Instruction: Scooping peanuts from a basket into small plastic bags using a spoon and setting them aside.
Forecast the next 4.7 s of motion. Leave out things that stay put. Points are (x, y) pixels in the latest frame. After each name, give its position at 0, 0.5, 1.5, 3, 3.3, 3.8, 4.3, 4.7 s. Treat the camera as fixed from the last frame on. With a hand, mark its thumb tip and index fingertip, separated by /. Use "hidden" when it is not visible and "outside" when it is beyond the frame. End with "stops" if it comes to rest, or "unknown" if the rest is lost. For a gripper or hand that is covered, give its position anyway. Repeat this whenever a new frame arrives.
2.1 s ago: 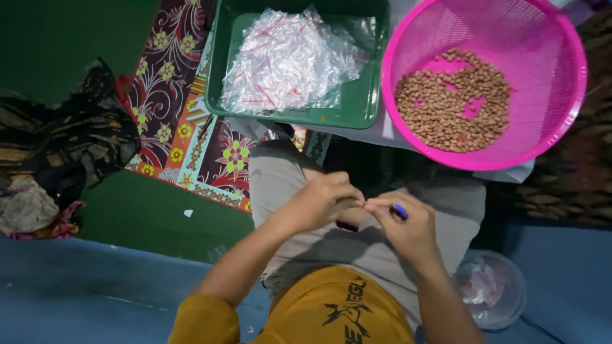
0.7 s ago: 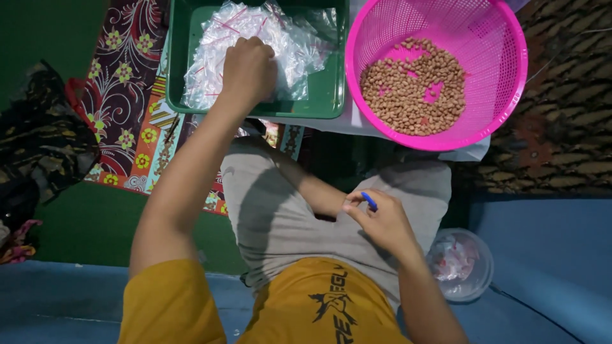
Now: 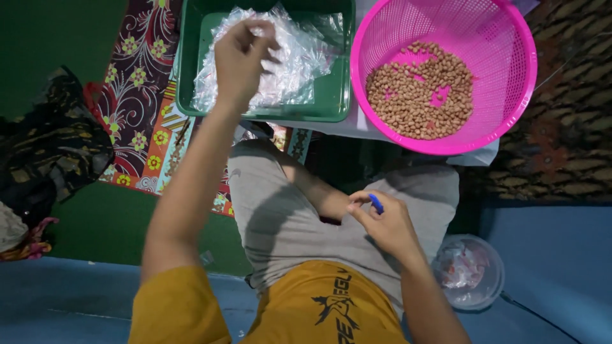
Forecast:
blue plastic spoon: (376, 204) (372, 202) (384, 191) (377, 190) (394, 214) (468, 84) (410, 76) (420, 84)
small clear zip bag: (270, 46) (337, 200) (337, 176) (344, 176) (340, 181) (323, 168) (318, 173) (322, 174)
left hand: (270, 37)/(272, 29) (338, 209)/(338, 194) (321, 171)/(323, 165) (337, 201)/(337, 192) (331, 192)/(334, 188) (318, 176)/(319, 170) (315, 182)/(317, 178) (318, 183)/(320, 179)
right hand: (351, 206)/(351, 201) (337, 200)/(341, 195) (354, 180)/(370, 180) (359, 187)/(360, 189) (374, 181)/(367, 184) (499, 98)/(495, 85) (427, 87)/(422, 76) (445, 91)/(437, 81)

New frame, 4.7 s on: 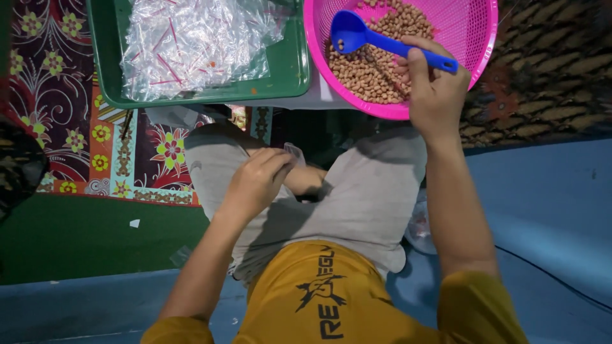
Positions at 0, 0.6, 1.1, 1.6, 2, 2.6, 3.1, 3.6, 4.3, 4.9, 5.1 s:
blue plastic spoon: (388, 44) (385, 49) (404, 60) (346, 142) (365, 153) (353, 169) (354, 170) (366, 159) (366, 170) (359, 176) (358, 178)
small clear zip bag: (294, 155) (297, 156) (286, 141) (294, 123) (293, 124) (315, 166) (320, 165) (328, 156) hidden hidden hidden
left hand: (291, 165)/(292, 160) (295, 167)/(295, 164) (282, 150)/(283, 149) (292, 130)/(274, 125) (298, 131)/(291, 129) (310, 172)/(313, 154) (319, 166)/(321, 163) (316, 161)/(324, 152) (255, 19)/(251, 1) (237, 41)/(212, 10) (245, 26)/outside
right hand: (415, 49)/(405, 39) (410, 53)/(400, 42) (450, 67)/(436, 58) (367, 181)/(365, 165) (399, 224)/(394, 197) (323, 164)/(320, 163) (323, 166)/(322, 165) (329, 168)/(335, 144) (337, 174)/(335, 164) (332, 179)/(329, 172) (330, 181)/(329, 175)

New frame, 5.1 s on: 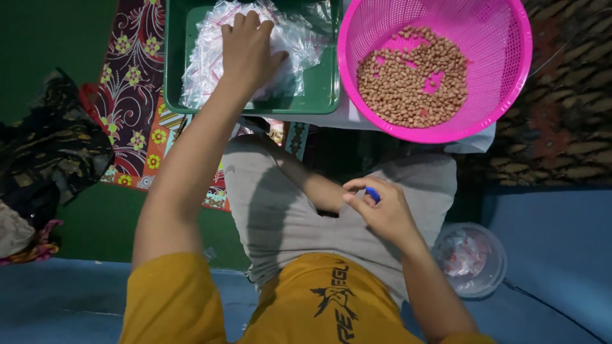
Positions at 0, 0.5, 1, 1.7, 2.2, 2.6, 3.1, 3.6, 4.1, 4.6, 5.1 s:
blue plastic spoon: (373, 195) (374, 199) (370, 199) (356, 194) (382, 205) (393, 216) (433, 67) (400, 61) (423, 65) (429, 72) (408, 77)
small clear zip bag: hidden (314, 48) (339, 152) (337, 179) (328, 185) (325, 191) (313, 169) (317, 170) (315, 175) (314, 173) (318, 177)
left hand: (285, 52)/(269, 28) (314, 48)/(310, 46) (322, 159)/(321, 156) (325, 188)/(323, 187) (326, 202)/(327, 199) (310, 198)/(315, 190) (296, 174)/(301, 167) (303, 176)/(307, 169) stops
right hand: (345, 195)/(345, 189) (348, 198)/(346, 192) (330, 187)/(334, 177) (332, 187)/(339, 188) (340, 194)/(350, 200) (385, 185)/(360, 195) (450, 80)/(447, 66) (412, 74)/(409, 60) (443, 83)/(438, 67) (457, 89)/(450, 74) (426, 93)/(421, 80)

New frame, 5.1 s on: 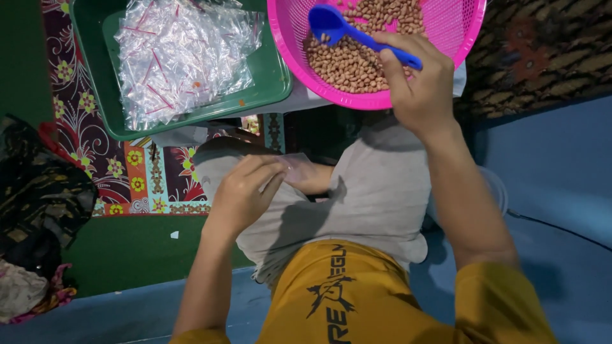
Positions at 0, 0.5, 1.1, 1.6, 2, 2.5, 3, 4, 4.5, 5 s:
blue plastic spoon: (361, 37) (370, 42) (386, 50) (393, 44) (328, 77) (304, 107) (344, 167) (344, 170) (365, 160) (363, 166)
small clear zip bag: (295, 168) (294, 170) (295, 170) (265, 130) (257, 92) (252, 86) (309, 174) (311, 169) hidden hidden
left hand: (282, 173)/(283, 167) (282, 176)/(284, 170) (282, 175)/(284, 169) (245, 140)/(244, 132) (248, 99)/(229, 91) (247, 93)/(226, 82) (306, 180)/(304, 181) (304, 164)/(305, 162) outside (197, 44)/(193, 28)
right hand: (385, 52)/(377, 37) (400, 45)/(389, 35) (421, 48)/(407, 43) (442, 49)/(428, 38) (382, 95)/(373, 73) (354, 161)/(349, 136) (305, 177)/(302, 153) (311, 167)/(313, 169) (329, 165)/(331, 154) (332, 173)/(333, 166)

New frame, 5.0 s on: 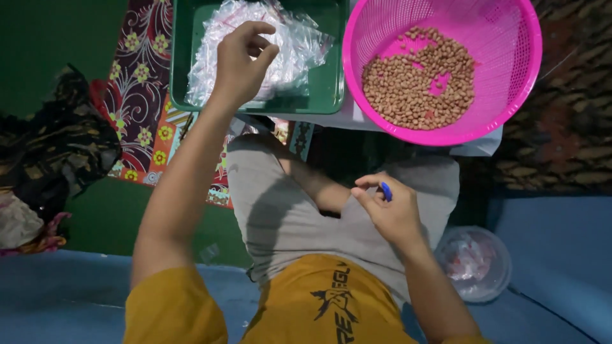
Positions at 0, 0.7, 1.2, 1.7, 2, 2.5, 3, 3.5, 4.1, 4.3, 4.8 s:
blue plastic spoon: (385, 191) (381, 198) (375, 197) (365, 190) (357, 204) (358, 186) (379, 195) (427, 192) (410, 63) (402, 67) (416, 75)
small clear zip bag: hidden (327, 44) (304, 9) (338, 163) (314, 170) (328, 171) (331, 181) (315, 174) (320, 170) stops
left hand: (273, 46)/(274, 32) (315, 49)/(320, 48) (290, 6)/(295, 10) (330, 185)/(327, 177) (330, 194)/(330, 186) (326, 185)/(323, 180) (325, 191)/(332, 189) (306, 187)/(315, 178) (310, 178)/(313, 174) stops
right hand: (356, 190)/(357, 184) (354, 198)/(354, 194) (348, 196)/(349, 193) (323, 185)/(331, 178) (322, 189)/(329, 184) (333, 184)/(334, 180) (344, 189)/(346, 192) (497, 166)/(445, 162) (420, 82)/(419, 65) (421, 83)/(417, 67) (446, 82)/(436, 71)

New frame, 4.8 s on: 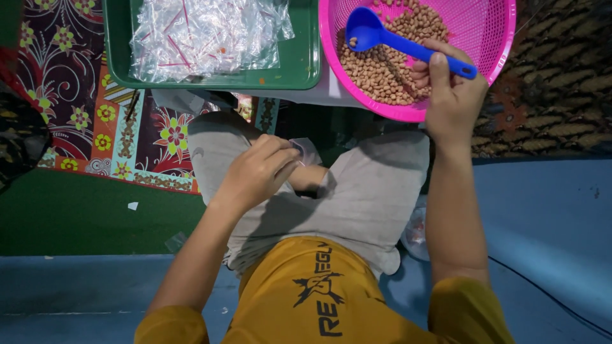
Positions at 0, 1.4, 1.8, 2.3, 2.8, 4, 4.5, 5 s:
blue plastic spoon: (405, 46) (386, 117) (333, 146) (390, 175) (358, 177) (366, 173) (356, 176) (355, 181)
small clear zip bag: (305, 152) (297, 128) (295, 119) (298, 119) (321, 177) hidden hidden hidden
left hand: (296, 161)/(296, 157) (290, 139)/(281, 121) (289, 125)/(274, 121) (299, 129)/(292, 124) (315, 175)/(316, 167) unknown
right hand: (438, 54)/(426, 42) (438, 140)/(425, 125) (358, 194)/(353, 182) (443, 252)/(421, 217) (323, 174)/(321, 169) (337, 172)/(339, 158) (330, 178)/(330, 167) (329, 181)/(328, 172)

